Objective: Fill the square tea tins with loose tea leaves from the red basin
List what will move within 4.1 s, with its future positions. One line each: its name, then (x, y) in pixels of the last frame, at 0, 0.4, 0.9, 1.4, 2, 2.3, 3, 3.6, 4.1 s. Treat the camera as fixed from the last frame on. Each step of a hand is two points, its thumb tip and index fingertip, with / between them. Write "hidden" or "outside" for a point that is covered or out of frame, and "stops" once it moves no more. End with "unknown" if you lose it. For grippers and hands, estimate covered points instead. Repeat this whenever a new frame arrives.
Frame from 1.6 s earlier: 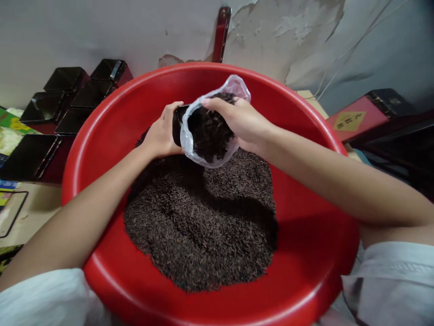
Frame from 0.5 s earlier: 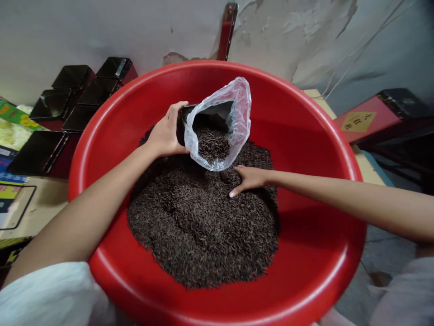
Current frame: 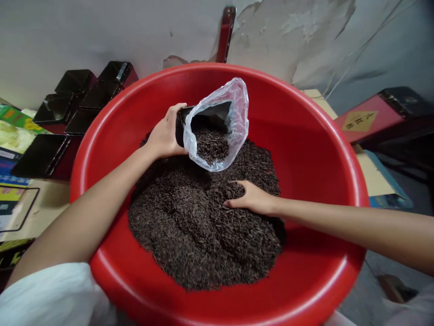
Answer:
red and black square tea tin: (202, 129) (201, 130) (197, 129) (189, 104) (201, 120) (206, 134) (207, 132) (206, 130) (204, 132)
clear plastic liner bag: (217, 124) (216, 124) (217, 121) (175, 70) (211, 106) (221, 129) (221, 127) (222, 122) (218, 120)
handful of dark tea leaves: hidden hidden hidden hidden hidden hidden (221, 199) (237, 197) (226, 104)
left hand: (191, 150)/(188, 106) (192, 151)/(190, 108) (193, 150)/(186, 104) (182, 123)/(161, 100) (199, 151)/(181, 105) (199, 157)/(194, 117) (200, 157)/(193, 118) (195, 156)/(191, 112) (197, 153)/(192, 112)
right hand: (224, 205)/(222, 196) (213, 147)/(208, 143) (198, 135)/(199, 115) (218, 172)/(219, 162) (212, 187)/(220, 162) (219, 215)/(207, 175) (208, 210)/(205, 193) (226, 210)/(215, 196) (203, 109)/(216, 89)

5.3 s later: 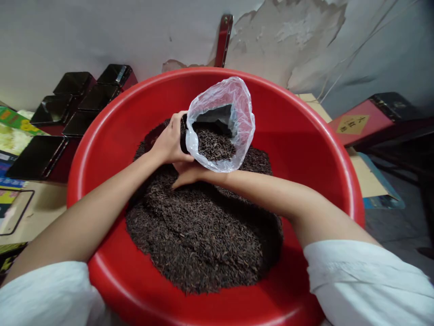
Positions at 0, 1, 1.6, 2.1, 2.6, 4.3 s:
red and black square tea tin: (205, 135) (206, 137) (206, 139) (207, 138) (212, 149) (204, 136)
clear plastic liner bag: (220, 125) (221, 127) (220, 134) (223, 128) (228, 145) (218, 124)
left hand: (195, 158)/(192, 115) (195, 159)/(192, 115) (195, 157)/(193, 116) (195, 161)/(194, 117) (195, 164)/(202, 122) (195, 153)/(191, 111)
right hand: (170, 188)/(163, 156) (220, 242)/(208, 218) (207, 130)/(211, 113) (220, 198)/(223, 194) unknown

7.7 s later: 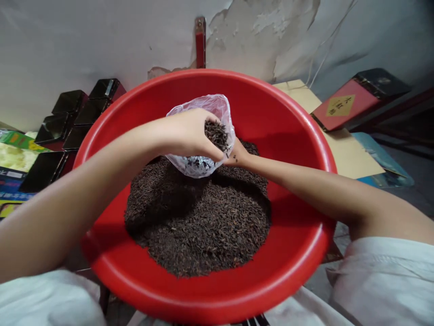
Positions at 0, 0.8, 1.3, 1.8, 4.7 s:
red and black square tea tin: (203, 149) (200, 138) (203, 136) (201, 136) (198, 151)
clear plastic liner bag: (202, 136) (195, 122) (196, 109) (200, 106) (189, 132)
left hand: (214, 159)/(213, 136) (219, 74)/(205, 85) (219, 166)/(221, 143) (193, 136)/(188, 143) (204, 199)/(196, 172)
right hand: (206, 163)/(214, 121) (205, 158)/(219, 118) (205, 156)/(218, 115) (205, 158)/(216, 119) (205, 166)/(208, 132)

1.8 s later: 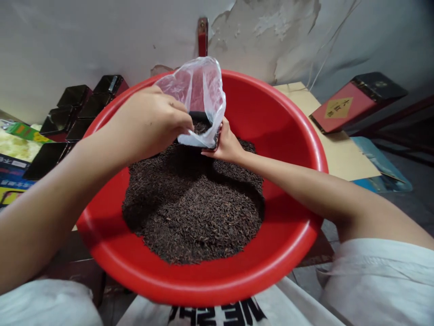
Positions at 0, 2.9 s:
red and black square tea tin: (199, 132) (196, 146)
clear plastic liner bag: (197, 102) (187, 128)
left hand: (188, 128)/(184, 136) (200, 194)/(193, 169)
right hand: (202, 154)/(213, 116) (201, 162)/(205, 128)

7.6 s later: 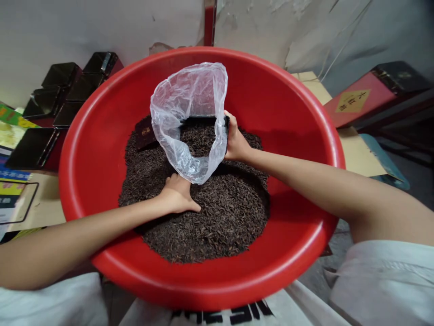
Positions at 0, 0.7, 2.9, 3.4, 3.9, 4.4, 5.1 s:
red and black square tea tin: (203, 140) (204, 139) (205, 140) (200, 144) (201, 142) (202, 141) (195, 134)
clear plastic liner bag: (191, 120) (192, 109) (223, 112) (224, 121) (225, 151) (212, 112) (190, 97)
left hand: (197, 204)/(196, 174) (215, 142)/(215, 117) (200, 160)/(194, 118) (194, 164)/(193, 130) unknown
right hand: (209, 156)/(223, 112) (210, 150)/(220, 111) (190, 131)/(201, 150) (204, 136)/(197, 140) (217, 155)/(209, 165) (228, 90)/(214, 99) (197, 129)/(201, 111)

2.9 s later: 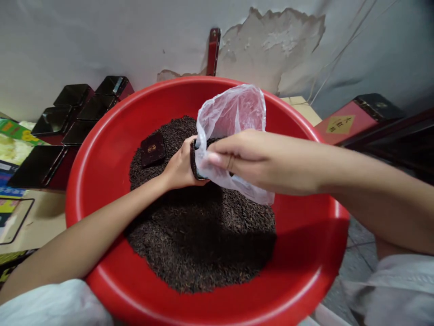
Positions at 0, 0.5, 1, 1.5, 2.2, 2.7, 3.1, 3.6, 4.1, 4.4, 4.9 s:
red and black square tea tin: (212, 160) (207, 163) (207, 162) (208, 160) (203, 156) (207, 165) (209, 161) (208, 167) (208, 167) (208, 163) (205, 168)
clear plastic liner bag: (232, 139) (231, 144) (234, 174) (222, 138) (200, 123) (209, 140) (210, 131) (212, 143) (208, 154) (211, 151) (210, 158)
left hand: (207, 179)/(202, 140) (200, 183)/(199, 150) unknown
right hand: (206, 159)/(214, 175) (216, 161)/(208, 163) (227, 178)/(219, 187) (246, 131)/(231, 135) (205, 151)/(208, 134) unknown

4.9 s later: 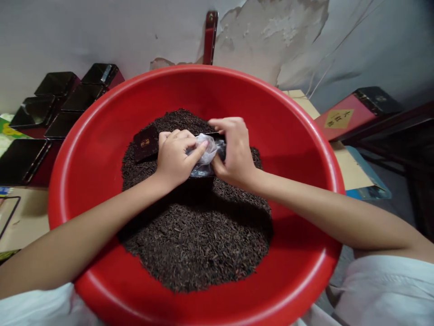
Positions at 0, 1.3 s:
red and black square tea tin: (201, 162) (206, 145)
clear plastic liner bag: (206, 151) (203, 133)
left hand: (206, 141)/(198, 152) (207, 153)/(209, 130)
right hand: (207, 149)/(201, 137) (213, 146)/(206, 126)

